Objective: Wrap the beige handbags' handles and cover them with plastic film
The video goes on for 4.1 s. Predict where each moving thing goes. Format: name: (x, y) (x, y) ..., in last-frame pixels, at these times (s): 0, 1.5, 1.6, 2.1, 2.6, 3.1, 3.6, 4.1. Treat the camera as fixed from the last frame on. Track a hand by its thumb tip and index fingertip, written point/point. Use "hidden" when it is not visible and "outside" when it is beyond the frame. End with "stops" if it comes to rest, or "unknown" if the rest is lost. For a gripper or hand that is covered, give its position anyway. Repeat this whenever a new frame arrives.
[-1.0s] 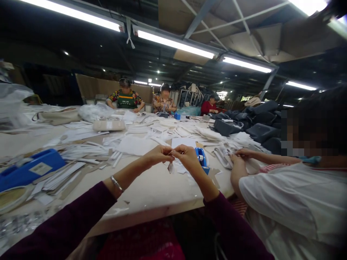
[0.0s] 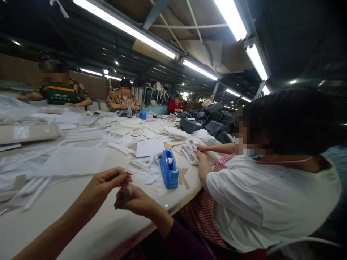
small brown hang tag with string: (125, 192) (124, 195) (121, 196) (122, 193) (136, 198) hidden hidden hidden
left hand: (129, 176)/(130, 178) (125, 173)/(128, 170) (125, 173)/(128, 170) (129, 174)/(132, 172) (131, 171)/(133, 169) (135, 177)/(134, 176) stops
right hand: (113, 205)/(120, 198) (129, 184)/(131, 188) (128, 186)/(129, 190) (129, 183)/(127, 185) (136, 186)/(136, 195) (140, 192)/(141, 193) (140, 192)/(141, 194) (137, 193)/(140, 194)

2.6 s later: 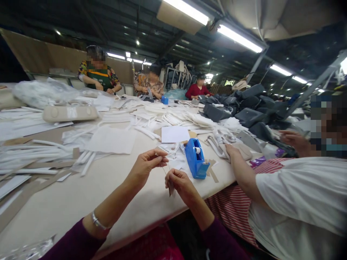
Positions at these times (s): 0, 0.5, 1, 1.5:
left hand: (165, 158)/(167, 155) (164, 162)/(162, 161) stops

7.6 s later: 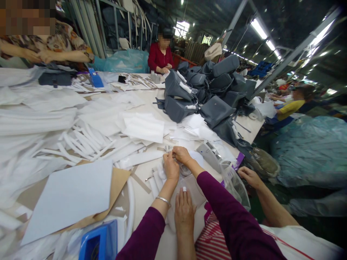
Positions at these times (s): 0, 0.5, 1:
left hand: (173, 160)/(174, 152) (167, 158)/(170, 158) (169, 163)/(173, 163)
right hand: (174, 154)/(173, 157) (175, 156)/(173, 155) (180, 150)/(175, 150)

